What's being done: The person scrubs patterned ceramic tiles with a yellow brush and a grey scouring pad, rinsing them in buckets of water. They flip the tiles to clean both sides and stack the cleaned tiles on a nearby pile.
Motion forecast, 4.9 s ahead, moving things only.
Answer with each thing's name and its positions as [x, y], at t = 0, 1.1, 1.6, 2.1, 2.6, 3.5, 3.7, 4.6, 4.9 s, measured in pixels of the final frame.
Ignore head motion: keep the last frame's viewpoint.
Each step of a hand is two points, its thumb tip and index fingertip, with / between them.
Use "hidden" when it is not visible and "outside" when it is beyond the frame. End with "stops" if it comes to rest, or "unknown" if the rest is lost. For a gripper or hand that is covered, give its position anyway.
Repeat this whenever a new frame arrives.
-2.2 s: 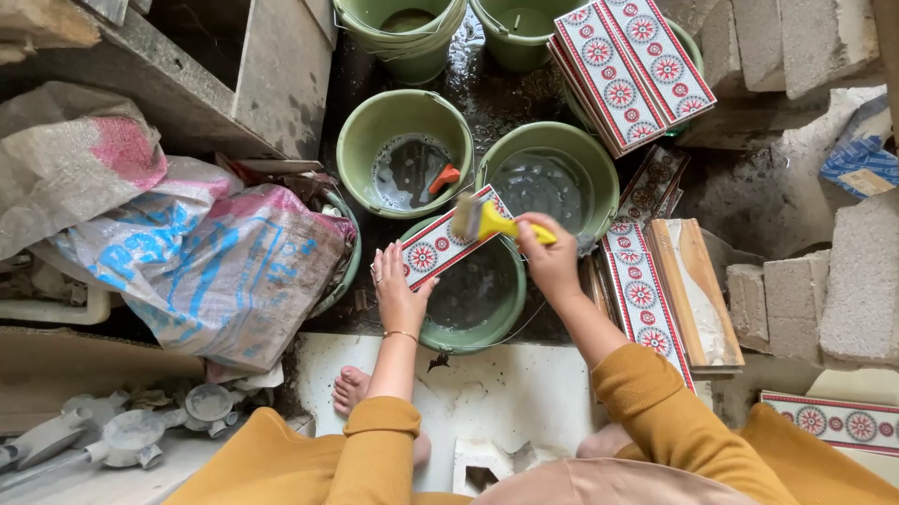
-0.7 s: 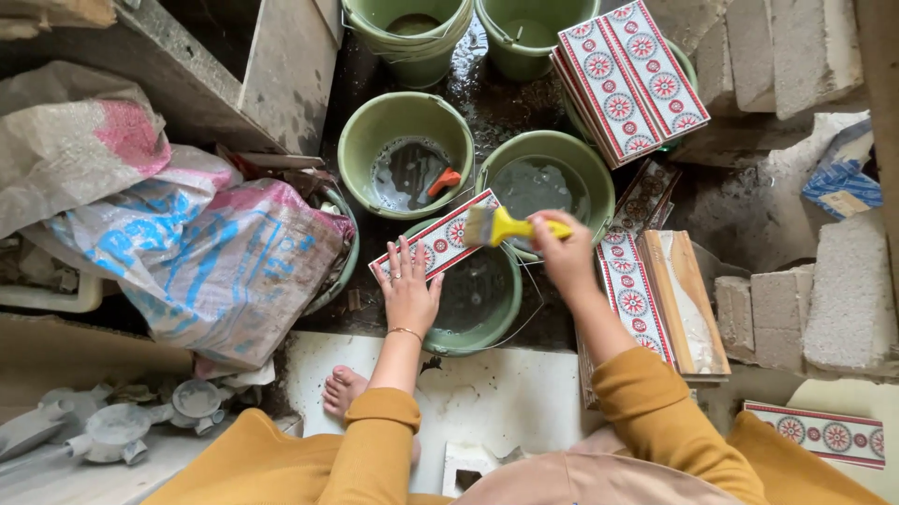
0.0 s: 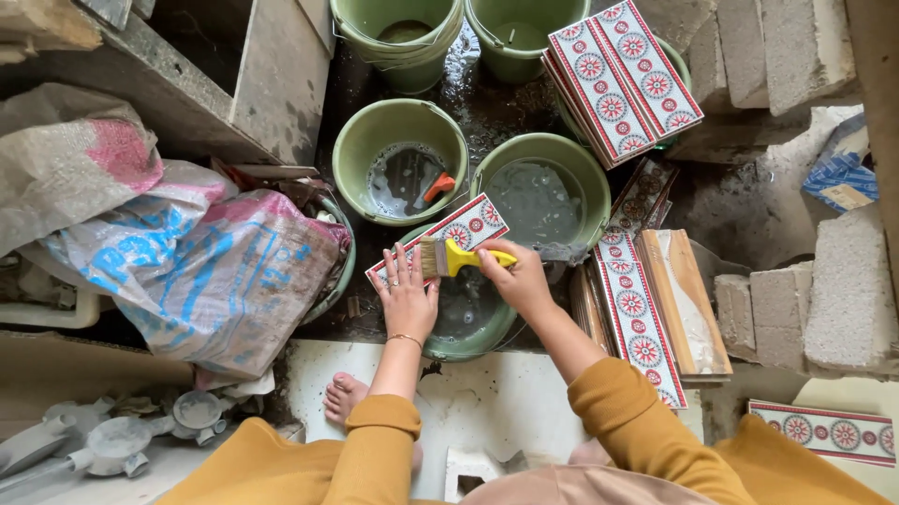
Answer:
red and white patterned ceramic tile: [438, 244] [440, 246] [440, 246] [442, 246] [436, 251] [437, 251] [439, 249] [450, 223] [426, 227]
yellow-handled brush: [461, 258] [469, 263] [448, 270] [443, 282] [474, 300] [436, 262] [422, 286] [491, 285] [479, 290]
left hand: [438, 284]/[416, 249] [440, 286]/[419, 251] [446, 287]/[410, 251] [440, 289]/[387, 253] [372, 279]/[353, 256] [354, 283]/[358, 263] [360, 282]/[364, 263] [415, 269]/[425, 243] [397, 256]/[402, 225]
right hand: [481, 254]/[476, 247] [492, 256]/[486, 249] [461, 274]/[454, 264] [463, 289]/[455, 279] [471, 309]/[475, 304] [453, 271]/[445, 263] [443, 289]/[433, 281] [487, 276]/[488, 273] [481, 286]/[482, 281]

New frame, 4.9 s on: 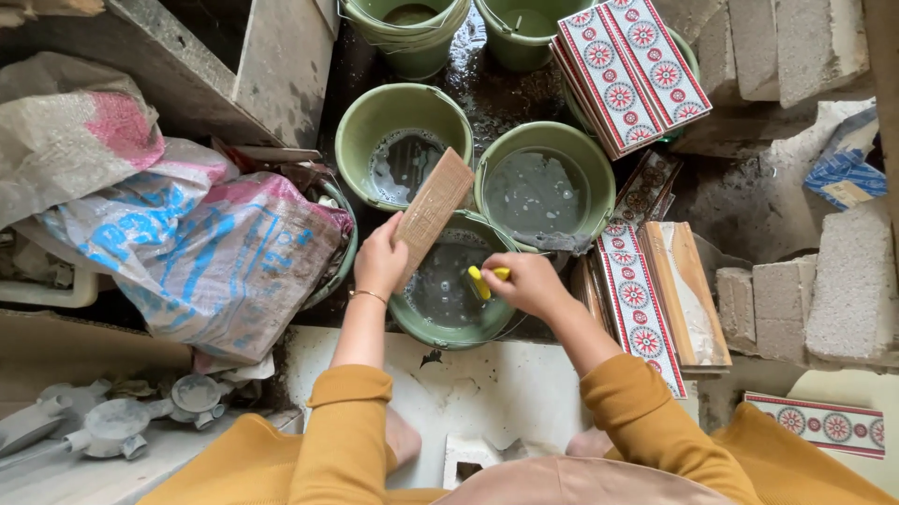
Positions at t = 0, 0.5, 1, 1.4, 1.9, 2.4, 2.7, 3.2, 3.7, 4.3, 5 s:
red and white patterned ceramic tile: [428, 215] [428, 215] [440, 224] [447, 231] [447, 230] [445, 234] [447, 232] [450, 230] [448, 232] [447, 235] [440, 233]
yellow-handled brush: [482, 279] [443, 247] [466, 241] [473, 233] [452, 248] [465, 246] [418, 300] [472, 285] [432, 277] [429, 284] [509, 212]
left hand: [399, 244]/[404, 212] [396, 242]/[399, 210] [409, 231]/[411, 217] [408, 217]/[415, 209] [403, 209]/[423, 216] [397, 217]/[417, 217] [393, 216]/[413, 217] [431, 242]/[415, 217] [407, 231]/[408, 218] [399, 219]/[412, 217] [456, 261]/[431, 214]
right hand: [484, 275]/[484, 270] [454, 281]/[446, 267] [470, 263]/[467, 248] [474, 264]/[472, 249] [450, 274]/[447, 257] [468, 260]/[465, 246] [421, 315]/[418, 303] [468, 287]/[471, 281] [438, 296]/[432, 286] [436, 299]/[430, 288] [522, 216]/[515, 207]

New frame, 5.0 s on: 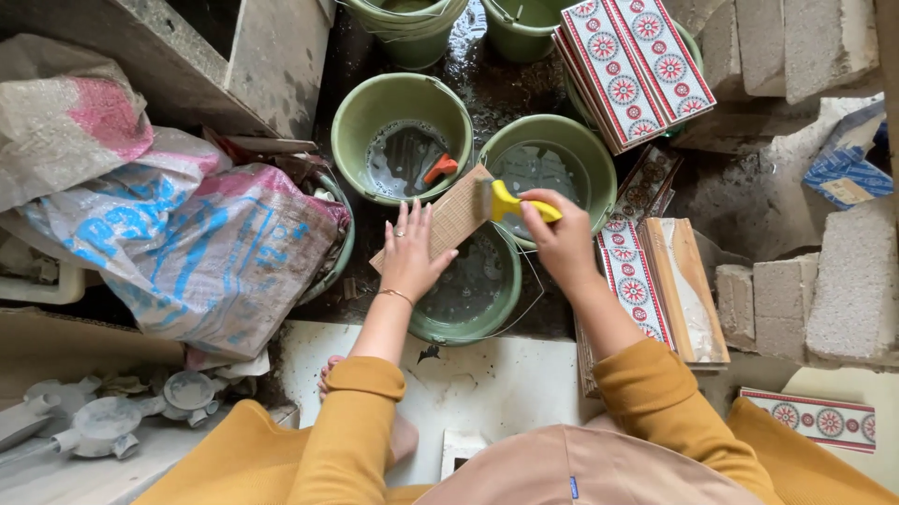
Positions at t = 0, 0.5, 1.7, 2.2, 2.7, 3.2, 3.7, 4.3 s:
yellow-handled brush: [511, 205] [513, 185] [497, 247] [495, 238] [505, 200] [494, 221] [484, 231] [448, 269]
left hand: [456, 255]/[430, 207] [453, 258]/[437, 212] [432, 279]/[413, 219] [433, 279]/[410, 215] [441, 275]/[408, 216] [439, 276]/[408, 215] [396, 249]/[402, 229] [396, 251]/[399, 232]
right hand: [525, 209]/[517, 201] [531, 197]/[528, 185] [497, 264]/[494, 255] [496, 253]/[494, 245] [512, 227]/[508, 211] [498, 239]/[493, 227] [496, 239]/[489, 229] [465, 274]/[455, 267]

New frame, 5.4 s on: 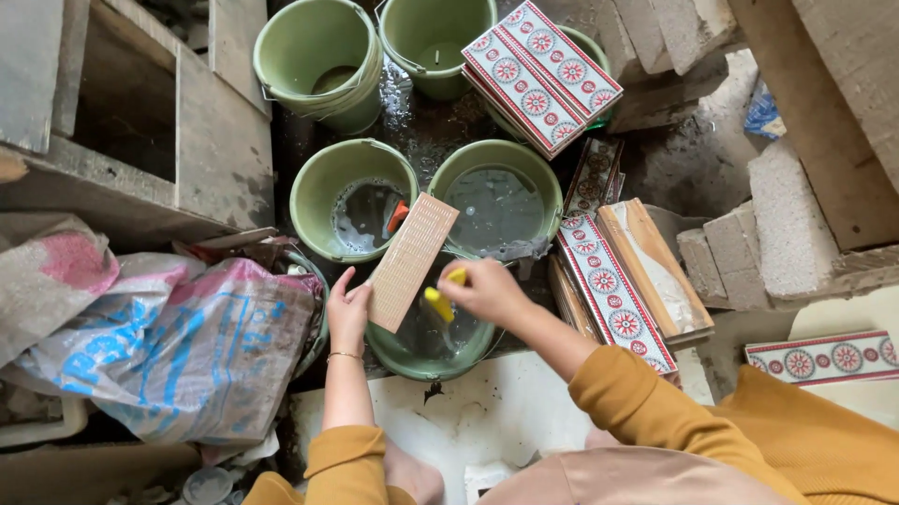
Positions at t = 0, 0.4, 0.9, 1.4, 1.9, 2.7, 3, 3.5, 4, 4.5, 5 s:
red and white patterned ceramic tile: [410, 262] [414, 262] [413, 274] [420, 262] [409, 251] [380, 272] [403, 281] [413, 256] [410, 259] [405, 265] [404, 265]
yellow-handled brush: [444, 296] [416, 302] [437, 275] [421, 303] [403, 296] [448, 247] [447, 250] [461, 239] [467, 233] [424, 267] [436, 256]
left hand: [369, 284]/[350, 268] [378, 293]/[376, 278] [366, 301]/[373, 288] [399, 326]/[376, 277] [391, 316]/[390, 306] [376, 317]/[371, 312] [396, 326]/[392, 317] [411, 307]/[374, 261] [408, 314]/[372, 262] [417, 326]/[344, 277] [411, 317]/[354, 277]
right hand: [438, 293]/[437, 287] [419, 300]/[413, 294] [435, 285]/[429, 279] [417, 309]/[412, 300] [411, 309]/[402, 299] [444, 253]/[437, 246] [444, 256]/[436, 250] [453, 251]/[448, 243] [466, 235]/[462, 230] [418, 276]/[411, 268] [431, 257]/[425, 248]

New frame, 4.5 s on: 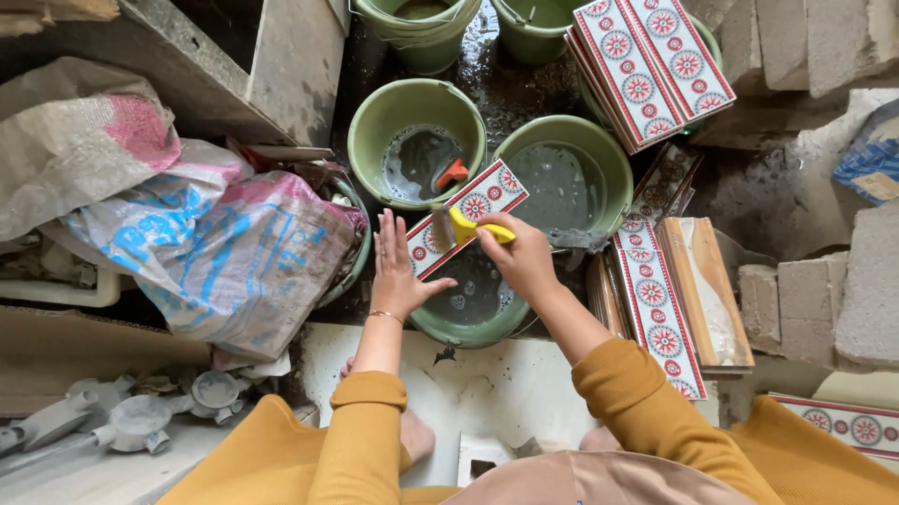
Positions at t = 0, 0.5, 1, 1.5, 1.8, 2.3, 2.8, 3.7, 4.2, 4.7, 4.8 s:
red and white patterned ceramic tile: [462, 222] [461, 221] [463, 215] [464, 216] [472, 209] [510, 208] [519, 200] [520, 207] [527, 205] [585, 150] [561, 156]
yellow-handled brush: [469, 229] [483, 221] [519, 202] [480, 277] stops
grey scouring pad: [576, 238] [576, 238] [576, 238] [576, 238] [576, 238] [583, 157] [565, 182] [541, 163] [575, 164] [704, 76] [634, 123]
left hand: [455, 286]/[399, 216] [451, 275]/[409, 220] [445, 270]/[421, 213] [440, 269]/[421, 209] [450, 259]/[430, 195] [493, 250]/[481, 185] [501, 244]/[491, 180] [509, 247]/[491, 180] [504, 250]/[487, 182] [579, 195]/[543, 150] [556, 168]/[540, 155]
right hand: [480, 235]/[475, 225] [499, 219]/[496, 208] [539, 203]/[532, 195] [488, 291]/[485, 276] [565, 240]/[572, 210] [587, 176]/[587, 160] [562, 205]/[557, 196] [534, 186]/[540, 161] [567, 190]/[577, 164] [626, 131]/[646, 92] [587, 165]/[582, 128]

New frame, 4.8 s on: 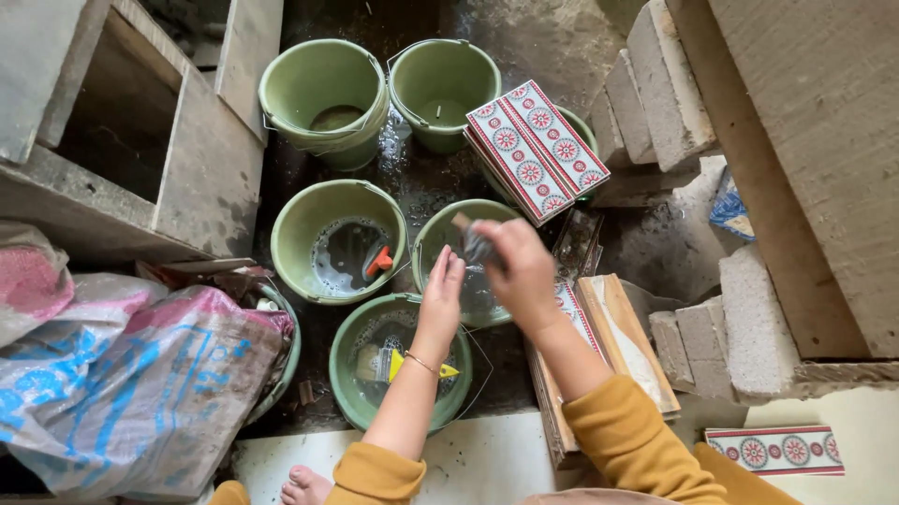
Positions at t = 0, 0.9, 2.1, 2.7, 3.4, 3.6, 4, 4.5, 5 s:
red and white patterned ceramic tile: [462, 250] [435, 288] [442, 278] [453, 276] [452, 278] [453, 277] [442, 279] [444, 284] [451, 279]
grey scouring pad: [482, 247] [468, 282] [465, 267] [488, 248] [493, 248] [517, 251] [513, 254] [483, 272] [447, 265]
left hand: [459, 261]/[447, 246] [423, 298]/[410, 284] [432, 289]/[415, 263] [430, 296]/[416, 271] [430, 301]/[407, 272] [427, 298]/[405, 266] [393, 287]/[382, 254] [420, 303]/[401, 277] [412, 299]/[392, 280]
right hand: [486, 255]/[472, 227] [471, 293]/[464, 283] [465, 285]/[456, 260] [491, 268]/[477, 245] [498, 264]/[488, 248] [512, 260]/[511, 245] [501, 248]/[503, 251] [469, 282]/[472, 271] [443, 285]/[439, 266]

